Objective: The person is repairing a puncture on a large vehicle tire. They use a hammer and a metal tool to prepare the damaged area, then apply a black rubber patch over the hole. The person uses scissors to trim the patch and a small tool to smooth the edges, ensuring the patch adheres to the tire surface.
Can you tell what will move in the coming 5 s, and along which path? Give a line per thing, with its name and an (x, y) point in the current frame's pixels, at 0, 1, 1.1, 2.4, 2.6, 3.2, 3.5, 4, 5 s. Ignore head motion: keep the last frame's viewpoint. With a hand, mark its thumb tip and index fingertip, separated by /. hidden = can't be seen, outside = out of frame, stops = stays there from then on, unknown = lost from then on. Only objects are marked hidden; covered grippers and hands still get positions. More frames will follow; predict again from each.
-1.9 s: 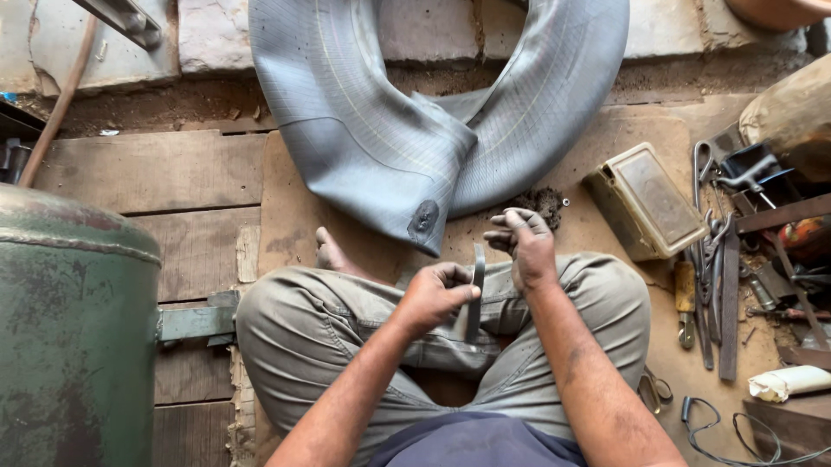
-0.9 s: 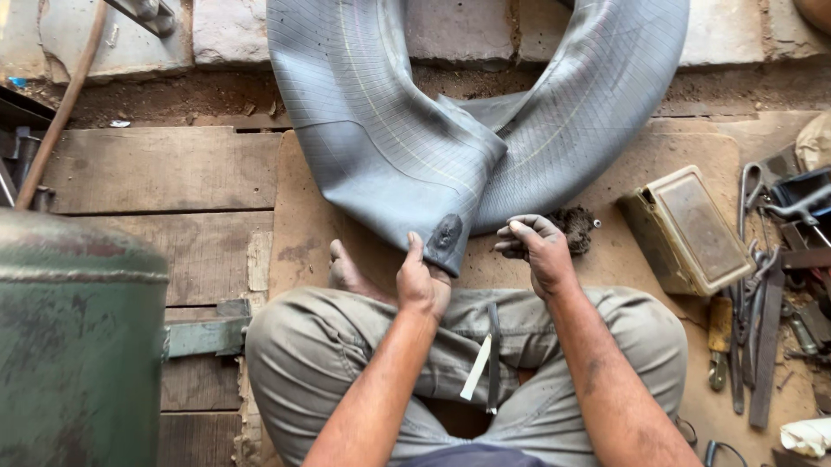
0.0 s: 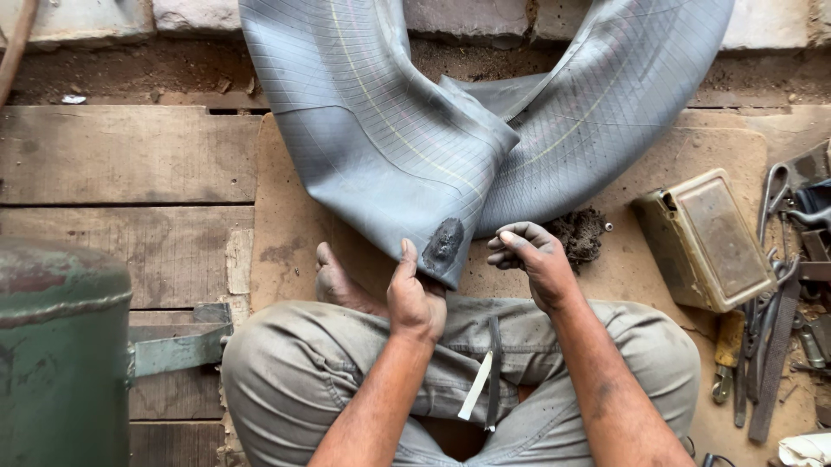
black rubber strip with white backing: (492, 371) (492, 371) (492, 371) (481, 366) (481, 368) (490, 362) (483, 352) (446, 252) (631, 236)
large grey inner tube: (461, 123) (454, 132) (452, 139) (459, 143) stops
small glue brush: hidden hidden hidden hidden hidden outside outside outside (757, 245)
left hand: (402, 241)/(426, 230) (404, 246)/(428, 237) (406, 244)/(432, 234) (526, 380)/(491, 348) (524, 388)/(492, 350) (529, 368)/(510, 318) (523, 351)/(508, 325) (464, 290)/(455, 259) (655, 255)/(669, 238)
right hand: (507, 234)/(499, 234) (477, 236)/(471, 204) (475, 233)/(469, 203) (719, 332)/(725, 323) (796, 378)/(800, 372) outside outside outside (755, 242)/(755, 224)

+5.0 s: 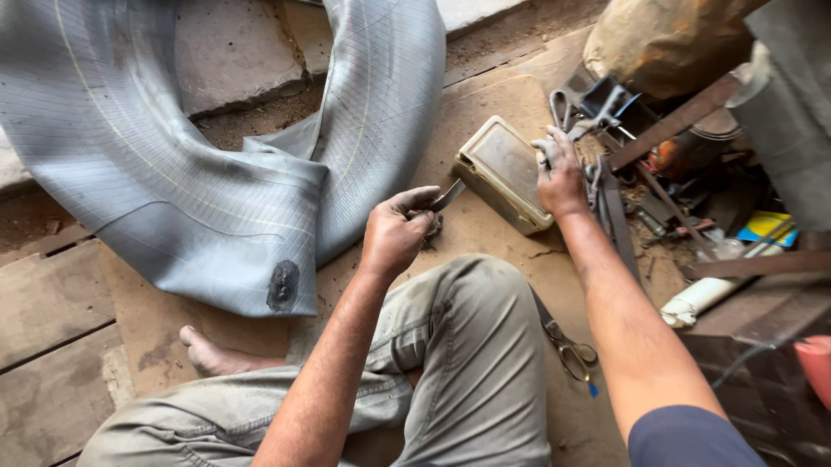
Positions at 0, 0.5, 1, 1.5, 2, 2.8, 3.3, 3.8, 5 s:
black rubber strip with white backing: (443, 200) (430, 210) (373, 228) (369, 237) (377, 233) (378, 228) (440, 216) (484, 183) (483, 192)
small glue brush: (545, 161) (532, 176) (438, 200) (428, 202) (414, 187) (434, 176) (544, 197) (595, 188) (527, 148)
dirty lidded plastic box: (505, 174) (492, 182) (494, 190) stops
left hand: (429, 213)/(436, 194) (437, 210)/(432, 193) (368, 210)/(372, 200) (362, 231)/(358, 229) (371, 239)/(369, 243) (346, 236)/(356, 243) (415, 218)/(411, 204) (467, 201)/(455, 180) (471, 207)/(455, 193)
right hand: (544, 159)/(534, 145) (526, 170)/(526, 155) (418, 196)/(420, 189) (406, 225)/(411, 208) (381, 249)/(379, 220) (400, 225)/(398, 218) (530, 193)/(534, 172) (585, 189)/(593, 160) (525, 146)/(518, 148)

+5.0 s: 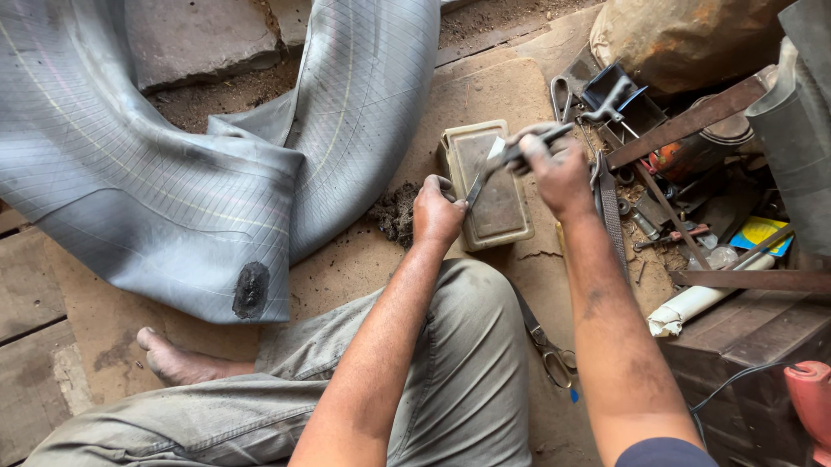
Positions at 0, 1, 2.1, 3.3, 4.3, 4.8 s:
black rubber strip with white backing: (476, 187) (477, 184) (476, 190) (479, 170) (490, 195) (491, 196)
small glue brush: (526, 145) (528, 149) (515, 153) (576, 145) (525, 182) (519, 182)
left hand: (463, 203)/(447, 188) (461, 203)/(445, 188) (465, 201)/(445, 190) (451, 196)/(443, 196) (453, 188)/(452, 192) (456, 190)/(457, 195)
right hand: (523, 143)/(516, 144) (525, 147)/(518, 147) (517, 145)/(514, 142) (597, 135)/(586, 131) (538, 177)/(529, 173) (529, 176)/(523, 173)

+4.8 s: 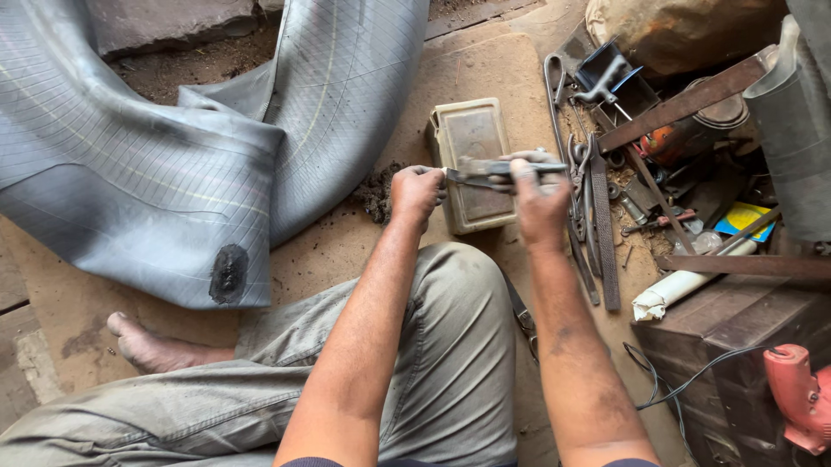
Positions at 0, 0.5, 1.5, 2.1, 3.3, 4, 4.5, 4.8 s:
small glue brush: (509, 167) (500, 171) (514, 165) (528, 161) (501, 194) (523, 197) (512, 200) (499, 201)
left hand: (444, 174)/(444, 180) (436, 174)/(438, 179) (425, 175)/(431, 178) (425, 177)/(428, 178) (419, 171)/(422, 175) stops
right hand: (519, 161)/(514, 158) (507, 166)/(502, 165) (521, 160)/(524, 151) (561, 166)/(547, 158) (511, 196)/(509, 188) (529, 203)/(533, 195) (516, 200)/(519, 198) (500, 204)/(505, 201)

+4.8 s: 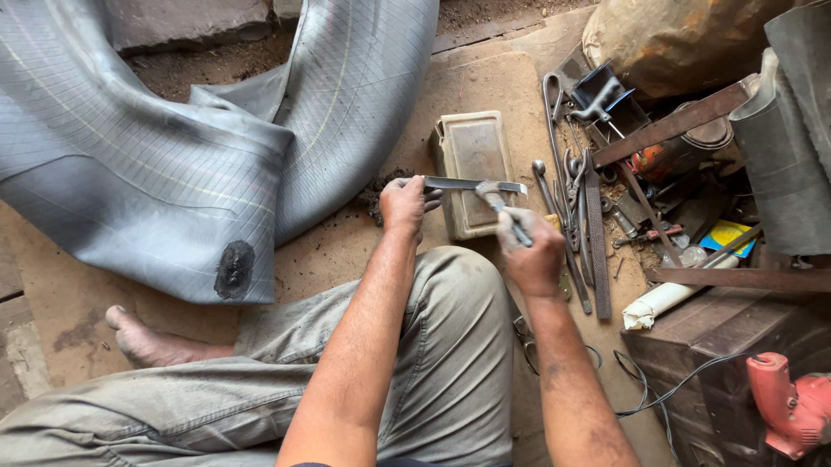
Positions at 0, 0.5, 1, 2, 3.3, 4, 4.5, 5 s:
small glue brush: (503, 210) (508, 208) (511, 207) (514, 208) (519, 208) (537, 204) stops
right hand: (504, 213)/(508, 210) (512, 208)/(513, 207) (511, 207)/(515, 204) (515, 211)/(518, 205) (520, 216)/(522, 204) (539, 215)/(545, 203) stops

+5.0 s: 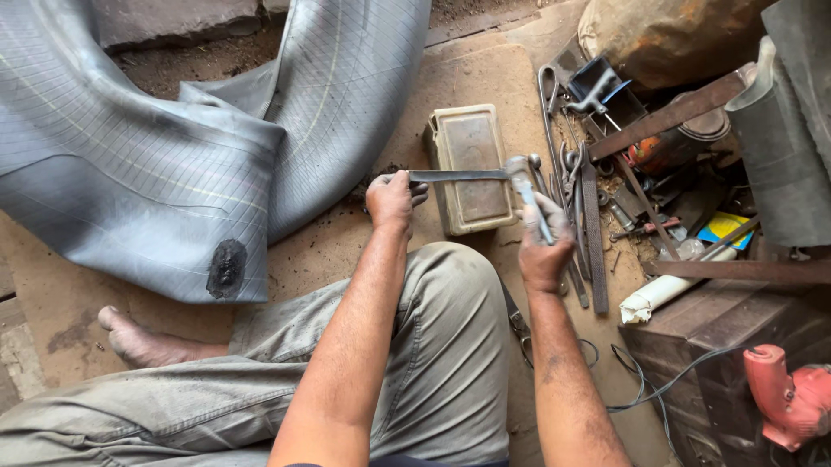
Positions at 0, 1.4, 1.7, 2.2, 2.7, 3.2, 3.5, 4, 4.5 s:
black rubber strip with white backing: (460, 175) (485, 187) (484, 187) (465, 179) (407, 211) (456, 181) (455, 176) (471, 170) (469, 170)
small glue brush: (530, 197) (475, 202) (473, 200) (550, 187) (542, 192) (537, 196) (496, 196) (519, 188) (519, 183)
left hand: (402, 171)/(408, 176) (437, 185)/(438, 190) (434, 184)/(437, 190) (411, 153)/(418, 152) (495, 165)/(493, 161) (447, 149)/(431, 140) (452, 178)/(428, 167) (469, 176)/(437, 187) (463, 175)/(435, 185)
right hand: (529, 207)/(536, 195) (478, 212)/(480, 197) (477, 211)/(480, 197) (554, 200)/(558, 185) (542, 205)/(553, 189) (537, 207)/(549, 194) (496, 211)/(506, 191) (522, 198)/(525, 186) (523, 190)/(528, 180)

